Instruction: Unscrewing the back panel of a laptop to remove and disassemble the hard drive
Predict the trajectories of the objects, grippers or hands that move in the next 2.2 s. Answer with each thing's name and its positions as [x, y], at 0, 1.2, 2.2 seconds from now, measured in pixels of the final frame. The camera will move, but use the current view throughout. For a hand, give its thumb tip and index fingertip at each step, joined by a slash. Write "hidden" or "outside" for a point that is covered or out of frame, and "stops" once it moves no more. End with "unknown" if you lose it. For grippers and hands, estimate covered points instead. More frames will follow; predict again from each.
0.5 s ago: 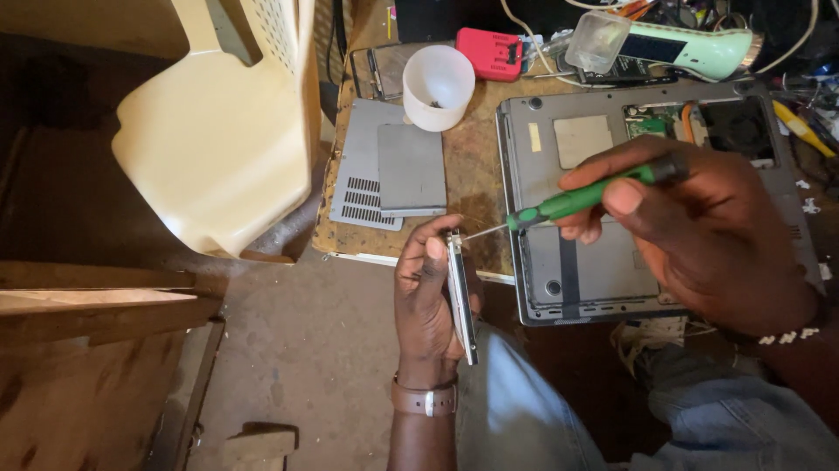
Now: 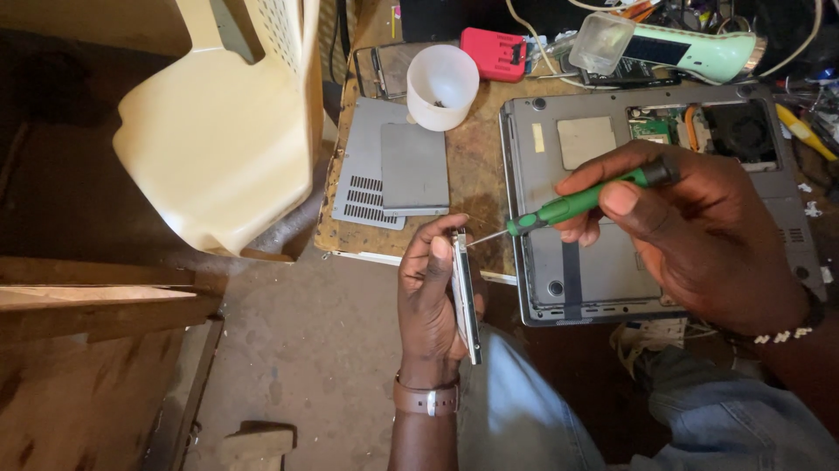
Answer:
green screwdriver: [573, 205] [578, 230] [613, 260]
laptop hard drive in metal caddy: [467, 297] [471, 289] [490, 291]
left hand: [441, 242]/[463, 221] [449, 238]/[452, 217] [478, 242]/[474, 222]
right hand: [618, 194]/[573, 181] [603, 238]/[572, 213] [636, 277]/[644, 267]

